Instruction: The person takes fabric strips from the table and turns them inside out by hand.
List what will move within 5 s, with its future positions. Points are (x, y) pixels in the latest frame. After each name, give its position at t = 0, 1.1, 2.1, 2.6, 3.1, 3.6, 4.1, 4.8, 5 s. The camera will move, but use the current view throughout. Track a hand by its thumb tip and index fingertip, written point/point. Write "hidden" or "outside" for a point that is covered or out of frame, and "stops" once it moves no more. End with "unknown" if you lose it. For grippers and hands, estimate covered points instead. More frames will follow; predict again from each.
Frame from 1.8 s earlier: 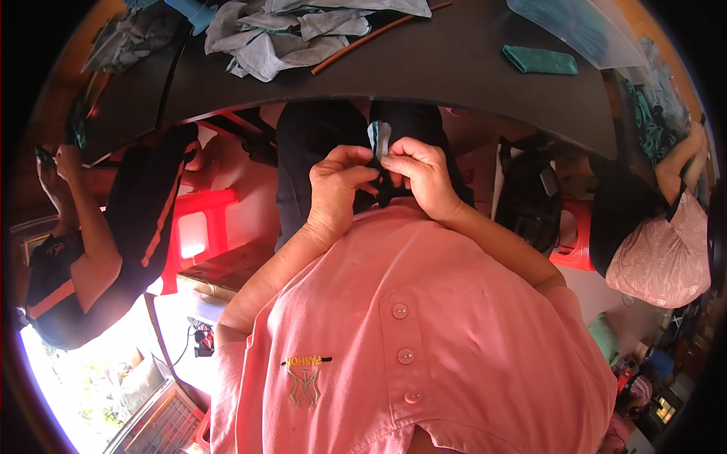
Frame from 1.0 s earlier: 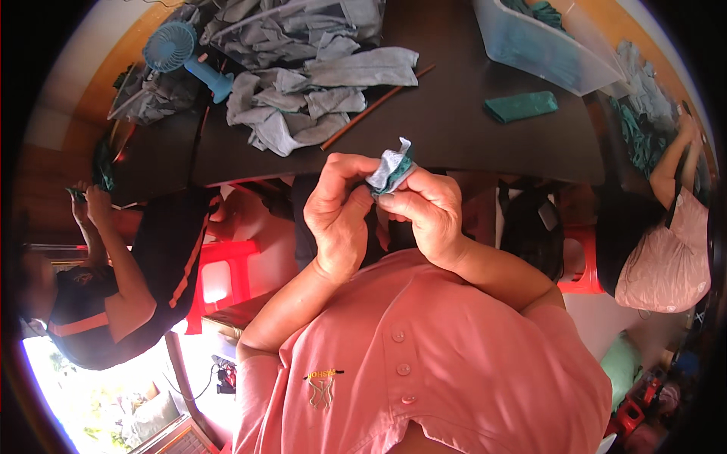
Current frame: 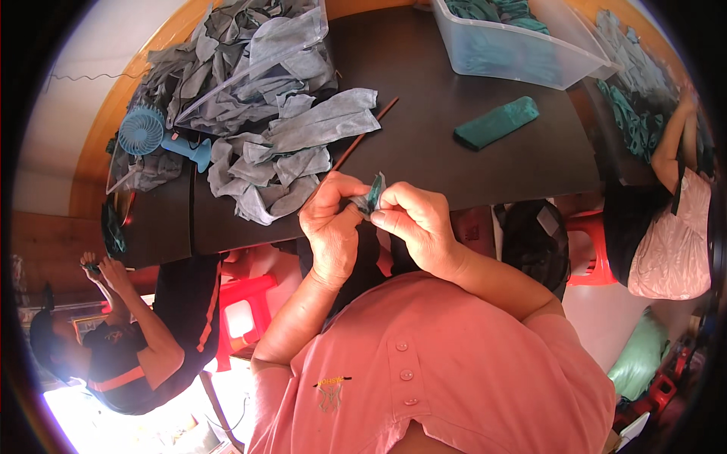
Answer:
teal velvet strip with grey backing: (371, 195) (378, 195) (372, 200) (362, 190) (357, 187) (367, 205) (379, 212) (378, 197) (370, 181)
left hand: (362, 205)/(364, 197) (377, 197)/(384, 186) (371, 195)/(369, 176) (365, 188)/(366, 177) (356, 191)/(362, 177) (364, 206)/(374, 191) (365, 198)/(385, 188) (376, 194)/(379, 188) (371, 189)/(367, 182)
right hand: (379, 211)/(392, 211) (392, 189)/(398, 190) (385, 182)/(382, 184) (371, 184)/(365, 176) (372, 197)/(360, 188) (386, 188)/(380, 175) (395, 176)/(391, 158) (370, 147)/(388, 146) (377, 142)/(387, 140)

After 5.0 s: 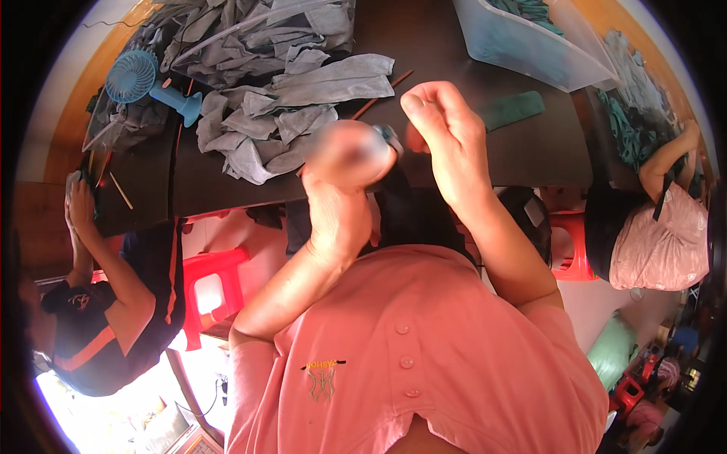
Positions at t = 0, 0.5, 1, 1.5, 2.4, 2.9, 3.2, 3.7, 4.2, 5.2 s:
teal velvet strip with grey backing: (390, 143) (399, 156) (405, 199) (374, 169) (369, 164) (364, 162) (382, 171) (426, 191) (510, 212) (466, 116)
left hand: (390, 151)/(386, 144) (395, 159)/(396, 161) (397, 211)/(419, 239) (361, 153)/(400, 198) (387, 178)/(399, 193) (402, 183)/(405, 192) (387, 168)/(408, 192) (395, 269)/(433, 203) (362, 238)/(379, 182) (353, 140)/(351, 124)
right hand: (403, 105)/(410, 105) (387, 96)/(410, 102) (349, 126)/(368, 124) (413, 183)/(424, 162) (427, 175)/(426, 162) (416, 175)/(420, 168) (436, 186)/(438, 176) (489, 176)/(500, 165) (551, 211)/(558, 195) (502, 112)/(507, 107)

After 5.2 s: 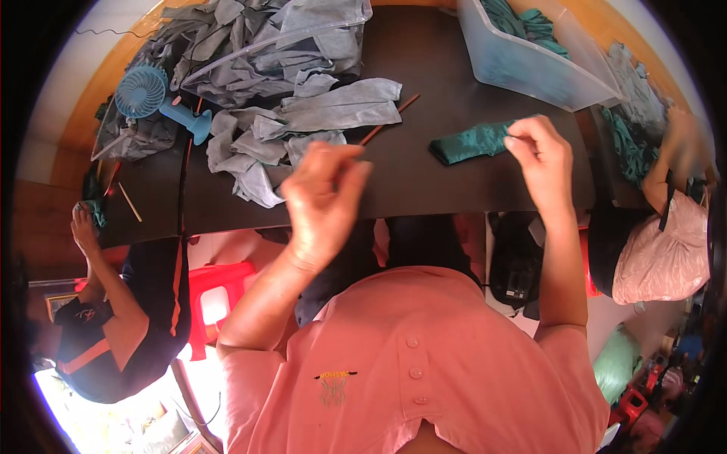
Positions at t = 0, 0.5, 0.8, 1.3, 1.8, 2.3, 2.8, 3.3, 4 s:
teal velvet strip with grey backing: (471, 142) (494, 137) (494, 137) (487, 138) (485, 146) stops
grey fabric strip with teal edge: hidden (305, 108) (385, 179) (385, 179) (385, 179) (367, 169) (402, 185) (408, 203) (397, 181)
grey fabric strip with teal edge: hidden (307, 119) (355, 164) stops
left hand: (362, 167)/(359, 152) (310, 151)/(312, 150) (343, 166)/(336, 158) (437, 178)/(451, 162) (358, 192)/(363, 185) (343, 202)/(355, 188) (377, 179)/(378, 176) (396, 169)/(397, 173) (393, 192)/(385, 184)
right hand: (506, 137)/(512, 132) (355, 111)/(363, 108) (414, 168)/(422, 165) (517, 157)/(513, 141) (481, 168)/(483, 155) (378, 177)/(370, 160) (423, 177)/(424, 155) (418, 196)/(416, 180) (408, 163)/(407, 150)

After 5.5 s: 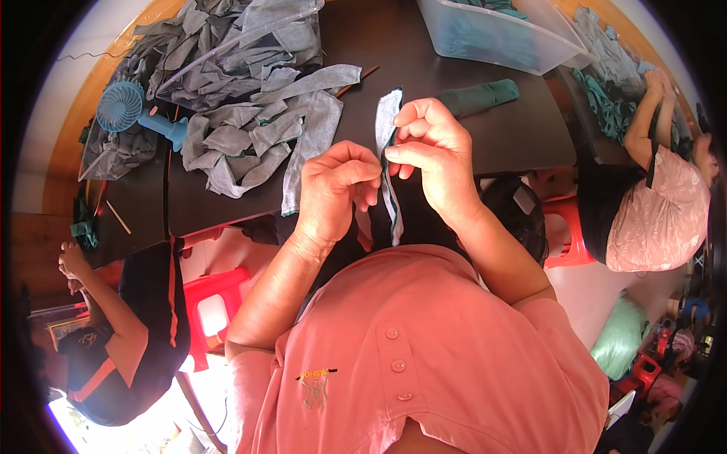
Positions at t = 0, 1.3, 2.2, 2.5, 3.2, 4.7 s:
left hand: (374, 166)/(375, 168) (386, 167)/(378, 175) (385, 174)/(387, 177) (384, 173)/(388, 175) (400, 170)/(394, 174) (373, 171)/(390, 151)
right hand: (392, 149)/(400, 126) (397, 154)/(408, 135) (406, 159)/(414, 142) (405, 157)/(417, 139) (407, 157)/(422, 139) (396, 162)/(407, 156)

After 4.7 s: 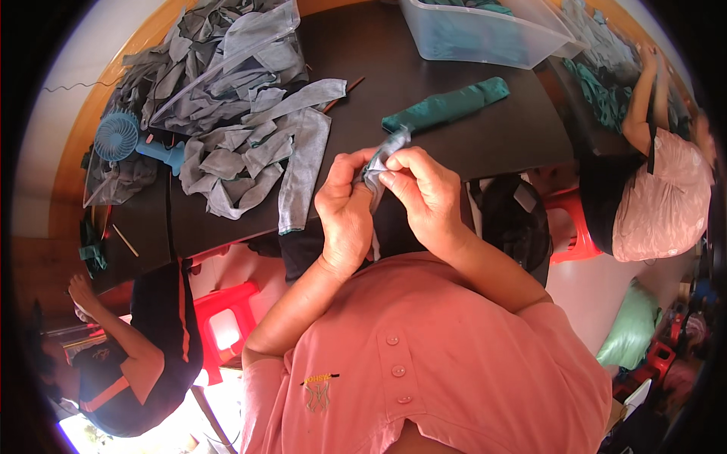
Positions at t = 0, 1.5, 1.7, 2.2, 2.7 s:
grey fabric strip with teal edge: (378, 168) (385, 203) (384, 210) stops
left hand: (364, 184)/(379, 164) (375, 203)/(386, 174) (377, 209)/(398, 177) (375, 211)/(399, 198) (379, 208)/(396, 188)
right hand: (386, 174)/(396, 168) (400, 199)/(407, 194) (403, 208)/(412, 202) (404, 213)/(415, 209) (404, 204)/(407, 198)

